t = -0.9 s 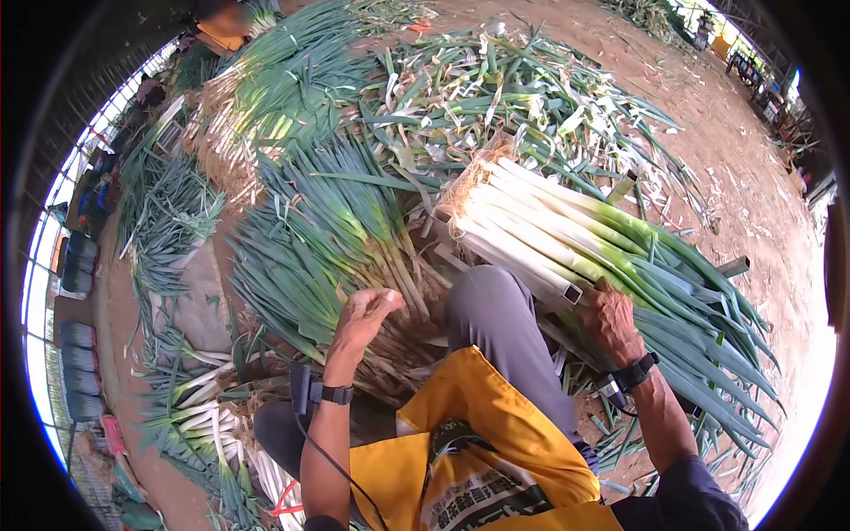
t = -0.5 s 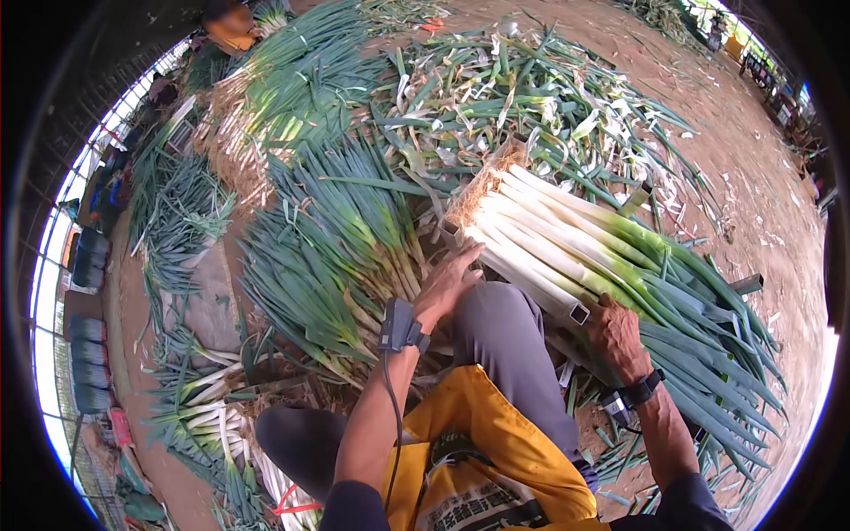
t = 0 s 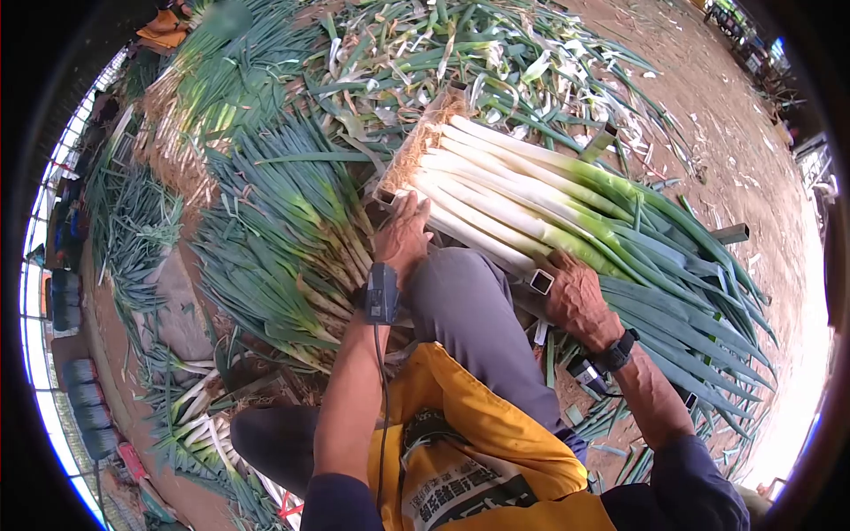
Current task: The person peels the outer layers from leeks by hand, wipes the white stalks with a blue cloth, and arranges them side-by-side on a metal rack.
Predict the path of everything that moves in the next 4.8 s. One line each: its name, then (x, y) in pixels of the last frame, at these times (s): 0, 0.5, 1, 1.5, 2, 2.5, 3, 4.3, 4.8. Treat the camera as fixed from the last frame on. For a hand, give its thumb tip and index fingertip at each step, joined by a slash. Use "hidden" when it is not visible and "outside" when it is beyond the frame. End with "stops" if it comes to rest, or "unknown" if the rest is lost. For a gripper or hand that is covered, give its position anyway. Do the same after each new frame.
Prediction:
peeled leek with white stalk: (545, 272) (558, 284) (563, 281) (559, 281) (561, 278) (559, 283) (559, 284) (508, 301) hidden
left hand: (429, 235)/(426, 199) (427, 236)/(425, 199) (427, 236)/(426, 198) (427, 237)/(427, 198) (430, 239)/(428, 197) (428, 243)/(428, 198) (430, 245)/(428, 198) (324, 289)/(310, 265) (190, 349)/(197, 342)
right hand: (550, 291)/(542, 261) (607, 336)/(599, 288) (610, 329)/(597, 283) (598, 345)/(592, 290) (606, 344)/(597, 287) (605, 349)/(596, 290) (643, 359)/(619, 322) (542, 355)/(524, 330) (330, 320)/(330, 308)

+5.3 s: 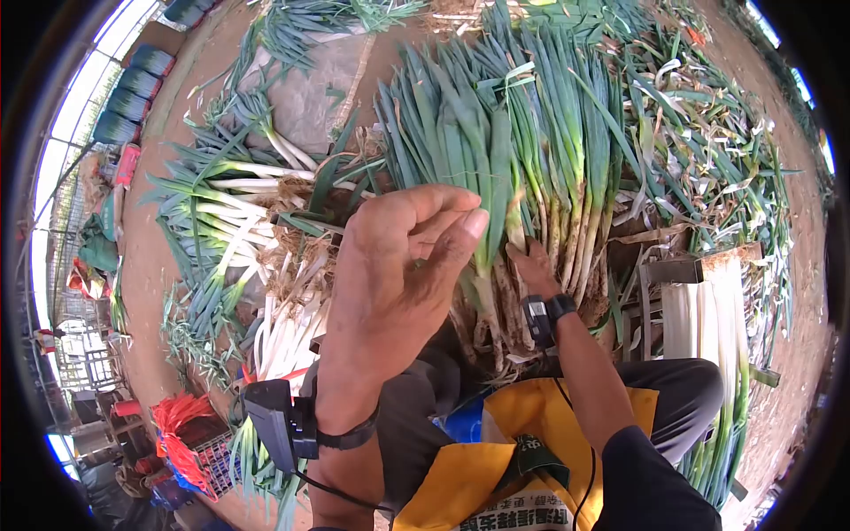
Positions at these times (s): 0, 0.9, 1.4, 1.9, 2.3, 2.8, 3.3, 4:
large leek with long green leaves: (514, 219) outside (455, 407) (400, 367) (316, 288) (301, 325) outside (413, 489)
long outer leek leaf: hidden hidden (752, 231) (602, 206) (443, 238) (580, 215) (674, 117) (578, 91)
left hand: (477, 217)/(465, 206) (521, 243)/(549, 169) (424, 201)/(466, 167) (283, 212)/(416, 171) (175, 213)/(265, 174) (147, 284)/(281, 207) (218, 312)/(461, 119) (335, 216)/(484, 137)
right hand: (507, 246)/(520, 240) (549, 397)/(556, 328) (625, 303)/(597, 309) (600, 369)/(591, 382) (523, 378)/(534, 359) (580, 302)/(560, 314) (486, 358)/(489, 311) (483, 297)/(490, 261)

